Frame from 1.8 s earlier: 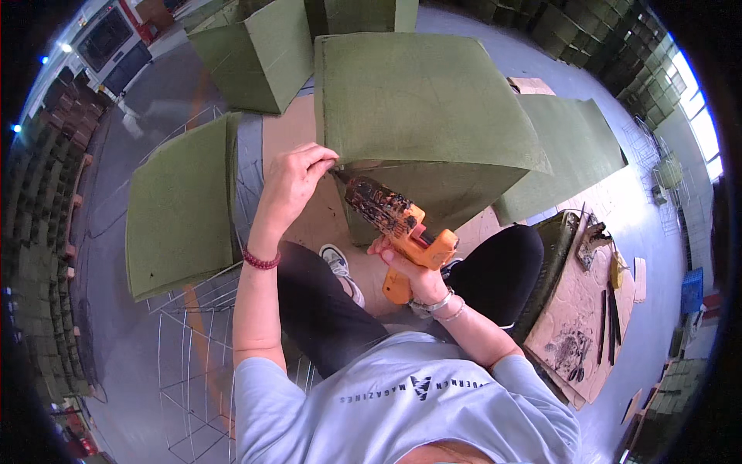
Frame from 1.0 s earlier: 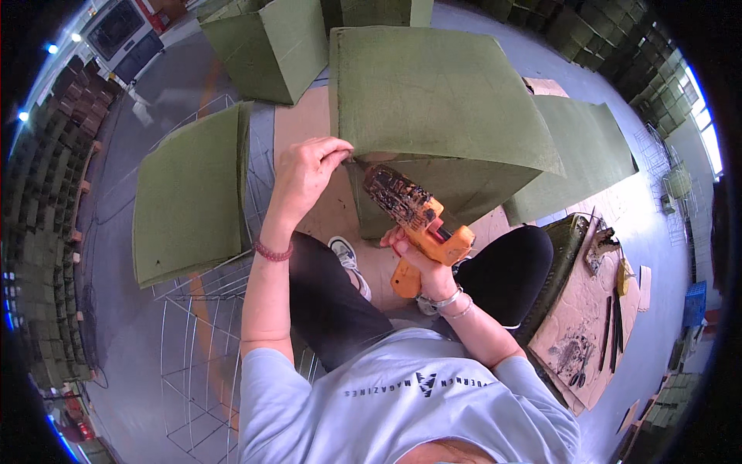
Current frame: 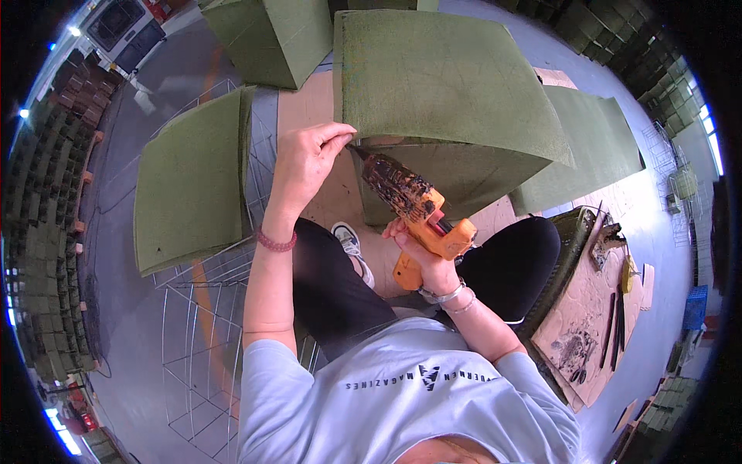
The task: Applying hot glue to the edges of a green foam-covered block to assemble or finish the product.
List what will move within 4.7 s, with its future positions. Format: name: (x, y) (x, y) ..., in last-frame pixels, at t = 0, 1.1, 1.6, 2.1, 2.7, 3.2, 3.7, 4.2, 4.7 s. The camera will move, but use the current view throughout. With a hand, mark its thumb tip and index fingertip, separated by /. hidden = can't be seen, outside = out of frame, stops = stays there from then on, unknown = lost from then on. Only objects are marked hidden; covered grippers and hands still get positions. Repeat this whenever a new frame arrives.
orange hot glue gun: (417, 209) (420, 209) (437, 214) (449, 215) (449, 214) (456, 215) (472, 216) (488, 216) (505, 218)
right hand: (398, 237)/(398, 232) (402, 236)/(403, 231) (416, 237)/(418, 232) (429, 238)/(429, 232) (429, 236)/(430, 230) (434, 236)/(434, 233) (451, 237)/(454, 228) (467, 235)/(473, 225) (483, 234)/(486, 224)

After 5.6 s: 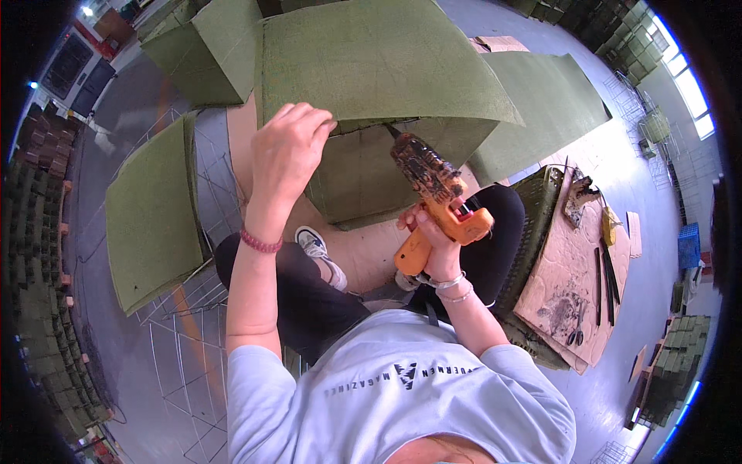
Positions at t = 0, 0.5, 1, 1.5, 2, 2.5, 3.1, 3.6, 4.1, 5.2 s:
orange hot glue gun: (438, 191) (432, 191) (475, 184) (488, 181) (501, 181) (481, 183) (485, 183) (508, 177) (532, 174) (553, 165)
green fabric-covered box: (371, 96) (378, 90) (392, 87) (393, 89) (392, 90) (391, 91) (393, 91) (392, 91) (372, 120) (363, 170)
left hand: (329, 125)/(324, 118) (370, 108)/(364, 105) (344, 124)/(345, 113) (332, 110)/(328, 107) (332, 103)/(328, 103) (332, 103)/(327, 101) (332, 103)/(326, 101) (332, 99)/(326, 98) (336, 95)/(329, 91) (327, 98)/(315, 107)
right hand: (418, 215)/(422, 202) (410, 213)/(415, 203) (457, 198)/(452, 198) (472, 193)/(466, 190) (481, 193)/(477, 187) (461, 199)/(458, 197) (466, 199)/(463, 196) (489, 187)/(485, 186) (514, 180)/(508, 178) (541, 169)/(535, 171)

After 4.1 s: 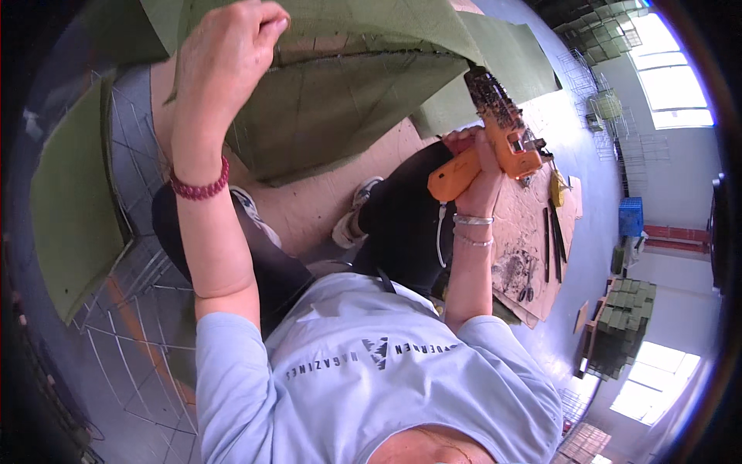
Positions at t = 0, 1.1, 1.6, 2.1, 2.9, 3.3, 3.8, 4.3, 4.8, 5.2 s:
orange hot glue gun: (501, 130) (525, 124) (525, 123) (520, 123) (518, 126) (512, 126) (506, 128) (496, 128) (486, 129) (481, 128)
green fabric-covered box: (325, 52) (327, 97) (325, 100) (322, 99) (325, 97) (325, 95) stops
left hand: (283, 20)/(274, 16) (272, 20)/(255, 33) (270, 22)/(246, 34) (268, 20)/(239, 36) (273, 21)/(259, 30) (275, 22)/(262, 32) (279, 20)/(267, 29) (279, 21)/(269, 28) (277, 21)/(268, 30) (279, 21)/(272, 24)
right hand: (480, 134)/(473, 131) (511, 126)/(503, 128) (512, 125)/(504, 127) (507, 127)/(499, 128) (502, 129)/(496, 129) (495, 132)/(489, 132) (488, 135)/(484, 133) (479, 136)/(474, 136) (469, 138)/(464, 139) (462, 140)/(457, 138)

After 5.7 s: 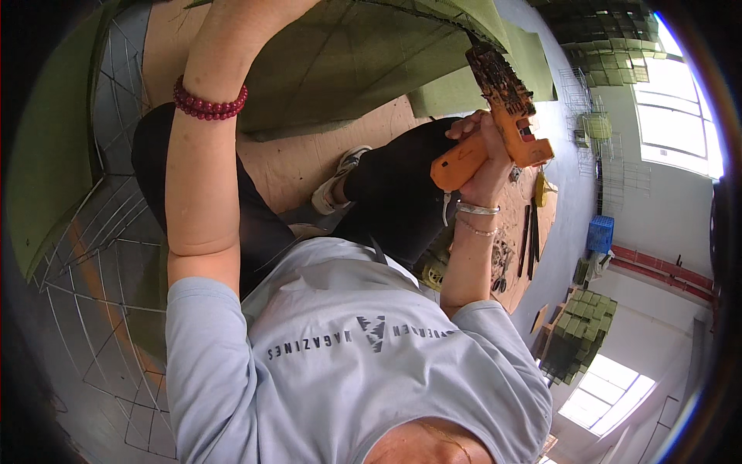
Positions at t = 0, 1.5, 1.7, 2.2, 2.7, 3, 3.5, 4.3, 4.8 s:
orange hot glue gun: (504, 114) (493, 120) (501, 134) (551, 164) (518, 207) (517, 199) (519, 186) (517, 178) (539, 170)
green fabric-covered box: (351, 42) outside outside outside outside outside outside stops
left hand: outside outside outside (303, 17)/(315, 7) (259, 27)/(270, 19) (263, 26)/(273, 17) (328, 70)/(326, 63) (311, 64)/(310, 60) (430, 59)/(422, 73)
right hand: (484, 117)/(478, 114) (455, 133)/(445, 127) (470, 153)/(450, 145) (540, 178)/(523, 154) (517, 204)/(511, 203) (520, 195)/(514, 187) (518, 191)/(508, 183) (511, 174)/(504, 173) (526, 134)/(503, 139)

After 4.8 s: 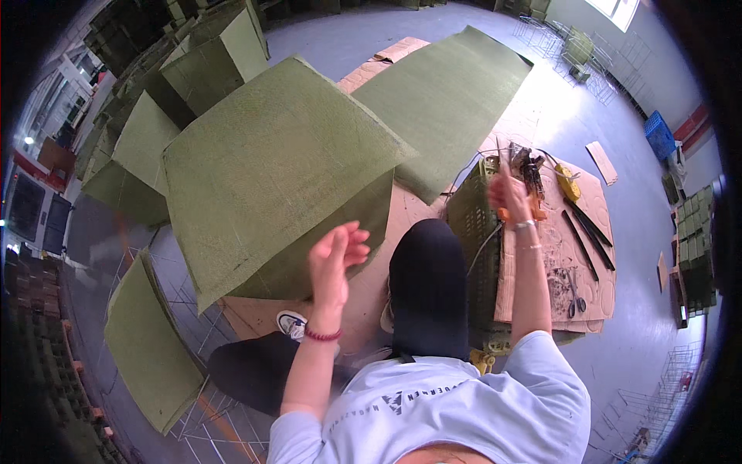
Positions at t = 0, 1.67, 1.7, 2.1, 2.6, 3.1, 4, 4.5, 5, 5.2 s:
left hand: (339, 228)/(355, 227) (371, 181)/(383, 193) (370, 181)/(382, 192) (356, 189)/(370, 200) (355, 191)/(368, 200) (354, 191)/(368, 203) (324, 212)/(340, 222) (306, 224)/(322, 231) (289, 240)/(303, 243) (291, 241)/(306, 244)
right hand: (503, 165)/(489, 185) (389, 165)/(389, 175) (388, 164)/(388, 174) (388, 163)/(385, 170) (380, 172)/(377, 182) (366, 187)/(365, 196) (349, 194)/(348, 201) (327, 211)/(326, 220) (309, 225)/(308, 234) (308, 226)/(306, 232)

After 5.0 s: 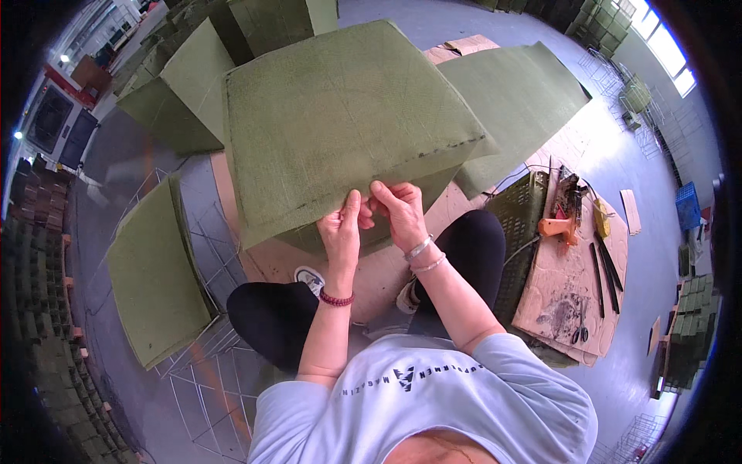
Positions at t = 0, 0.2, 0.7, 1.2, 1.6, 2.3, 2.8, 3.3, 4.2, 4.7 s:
left hand: (355, 193)/(366, 201) (356, 195)/(367, 201) (367, 193)/(374, 198) (348, 196)/(360, 209) (343, 198)/(355, 212) (324, 206)/(336, 216) (303, 215)/(316, 223) (295, 220)/(306, 224) (313, 218)/(325, 223) (305, 223)/(311, 222)
right hand: (377, 184)/(373, 193) (375, 185)/(370, 190) (389, 180)/(380, 193) (368, 195)/(361, 207) (358, 193)/(354, 202) (347, 197)/(343, 206) (332, 207)/(330, 216) (319, 214)/(318, 221) (343, 204)/(341, 216) (321, 212)/(321, 221)

